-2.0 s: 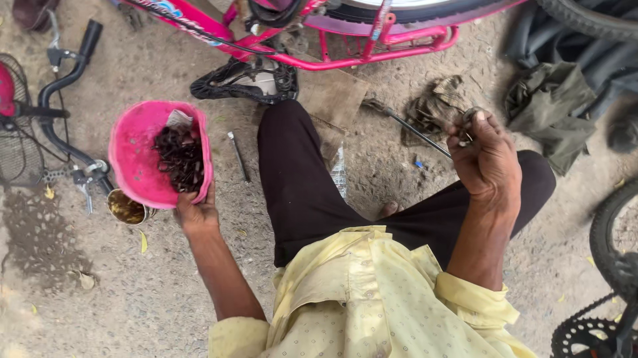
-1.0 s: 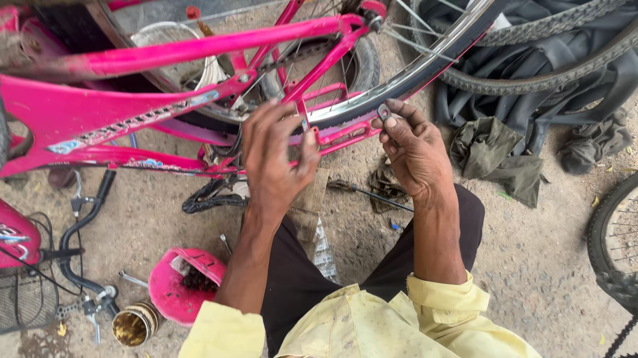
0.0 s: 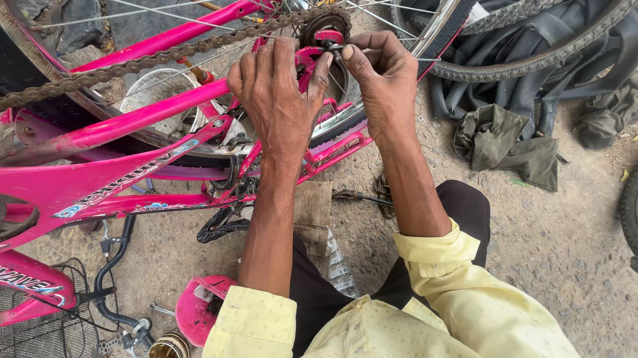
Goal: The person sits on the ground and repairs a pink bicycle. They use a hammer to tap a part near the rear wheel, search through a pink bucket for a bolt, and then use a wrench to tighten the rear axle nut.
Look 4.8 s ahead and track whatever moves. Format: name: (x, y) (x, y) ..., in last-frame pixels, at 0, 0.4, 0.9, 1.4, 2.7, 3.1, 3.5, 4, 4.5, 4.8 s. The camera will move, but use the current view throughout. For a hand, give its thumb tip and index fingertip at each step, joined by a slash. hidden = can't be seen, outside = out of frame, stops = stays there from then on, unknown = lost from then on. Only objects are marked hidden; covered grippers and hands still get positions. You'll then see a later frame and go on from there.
silver axle nut: hidden hidden (387, 130) (381, 122) (343, 60) (342, 59) (341, 49) (342, 59) (339, 54) (339, 50)
left hand: (332, 57)/(292, 42) (328, 51)/(291, 42) (306, 66)/(294, 39) (316, 76)/(294, 32) (309, 71)/(294, 45) (310, 72)/(296, 45) (313, 74)/(294, 44) (308, 74)/(294, 45) stops
right hand: (344, 49)/(351, 44) (343, 48)/(357, 56) (397, 139)/(387, 95) (383, 129)/(375, 112) (341, 70)/(354, 54) (338, 69)/(353, 55) (342, 49)/(354, 71) (335, 66)/(350, 71) (328, 57)/(351, 76) (336, 54)/(354, 80)

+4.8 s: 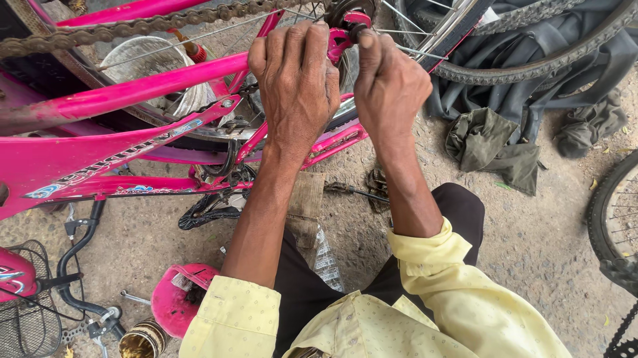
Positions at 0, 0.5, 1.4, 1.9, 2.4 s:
left hand: (329, 62)/(324, 26) (327, 62)/(324, 30) (301, 63)/(272, 10) (309, 60)/(265, 2) (308, 58)/(261, 12)
right hand: (364, 39)/(376, 70) (364, 42)/(378, 56) (355, 48)/(378, 41) (360, 48)/(380, 42) (360, 32)/(374, 52)

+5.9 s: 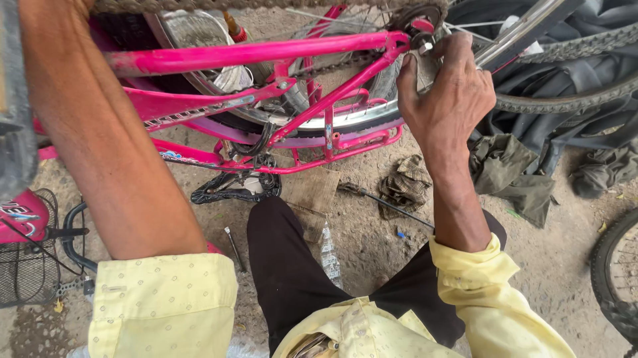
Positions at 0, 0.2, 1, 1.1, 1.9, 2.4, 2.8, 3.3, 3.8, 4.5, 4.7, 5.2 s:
silver ring wrench: (138, 265) (138, 265) (138, 265) (138, 265) (138, 265) (138, 265) (138, 265) (138, 265) (145, 227) (156, 175) (140, 190) (249, 203)
blue-handled pliers: hidden hidden hidden hidden hidden hidden (124, 158) (124, 158) (130, 164) (140, 173) (118, 208) (234, 225)
right hand: (420, 49)/(438, 59) (422, 43)/(435, 59) (420, 182)/(424, 180) (424, 186)/(423, 181) (232, 268)/(220, 262) (222, 209)/(219, 205) (139, 217)/(134, 216) (145, 250)/(133, 267) (151, 166)/(144, 161) (151, 175)/(154, 175) (148, 209)/(148, 205) (264, 212)/(271, 197)

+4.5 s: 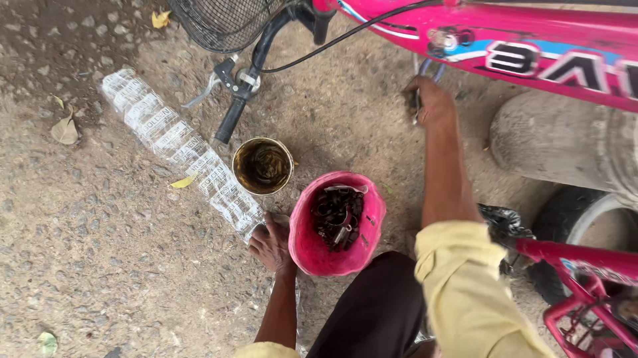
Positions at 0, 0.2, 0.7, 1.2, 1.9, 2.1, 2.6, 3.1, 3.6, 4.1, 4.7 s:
silver ring wrench: (416, 89) (434, 124) outside outside outside outside outside hidden outside outside outside
blue-handled pliers: (426, 80) (417, 123) outside outside outside outside hidden hidden hidden outside outside
left hand: (288, 223)/(264, 211) (286, 220)/(266, 208) (282, 229)/(261, 214) (362, 315)/(352, 289) outside outside outside unknown
right hand: (412, 81)/(412, 85) (404, 141)/(408, 139) outside outside outside outside outside unknown

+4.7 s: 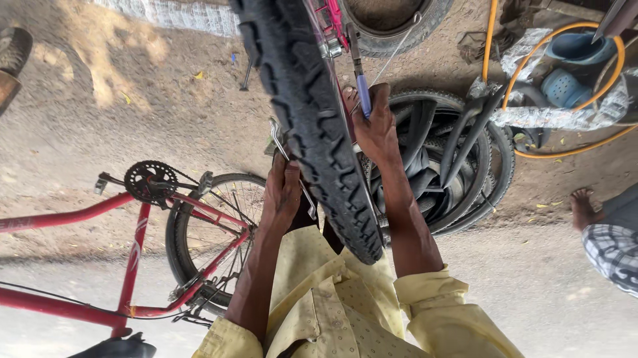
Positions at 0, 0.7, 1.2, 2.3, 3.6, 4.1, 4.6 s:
silver ring wrench: (293, 170) (254, 154) (226, 159) (237, 120) (244, 131) (279, 128) (257, 128)
blue-handled pliers: (360, 76) (370, 83) stops
left hand: (292, 162)/(296, 158) (275, 155)/(269, 125) (246, 147)/(259, 161) (259, 132)/(271, 140) (260, 121)/(272, 99) (281, 121)/(303, 137) (266, 137)/(285, 135)
right hand: (360, 109)/(364, 94) (358, 95)/(362, 106) (355, 99)/(363, 109) (354, 99)/(361, 111) (356, 99)/(360, 108) stops

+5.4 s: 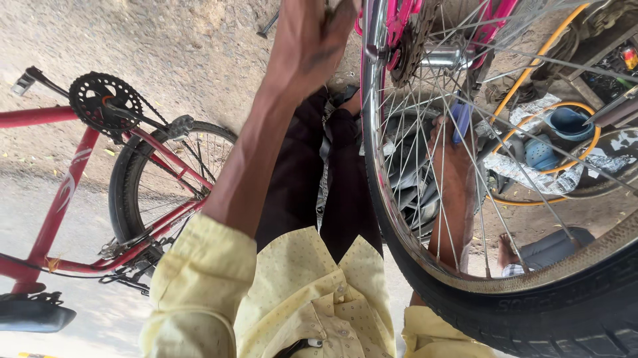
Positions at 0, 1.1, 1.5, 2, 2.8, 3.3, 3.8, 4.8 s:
left hand: outside (356, 25)/(356, 48) (344, 62)/(372, 23) (375, 40)/(371, 65) (360, 51)/(365, 35) (375, 46)/(372, 32) (371, 34)/(368, 38) (372, 48)/(364, 46)

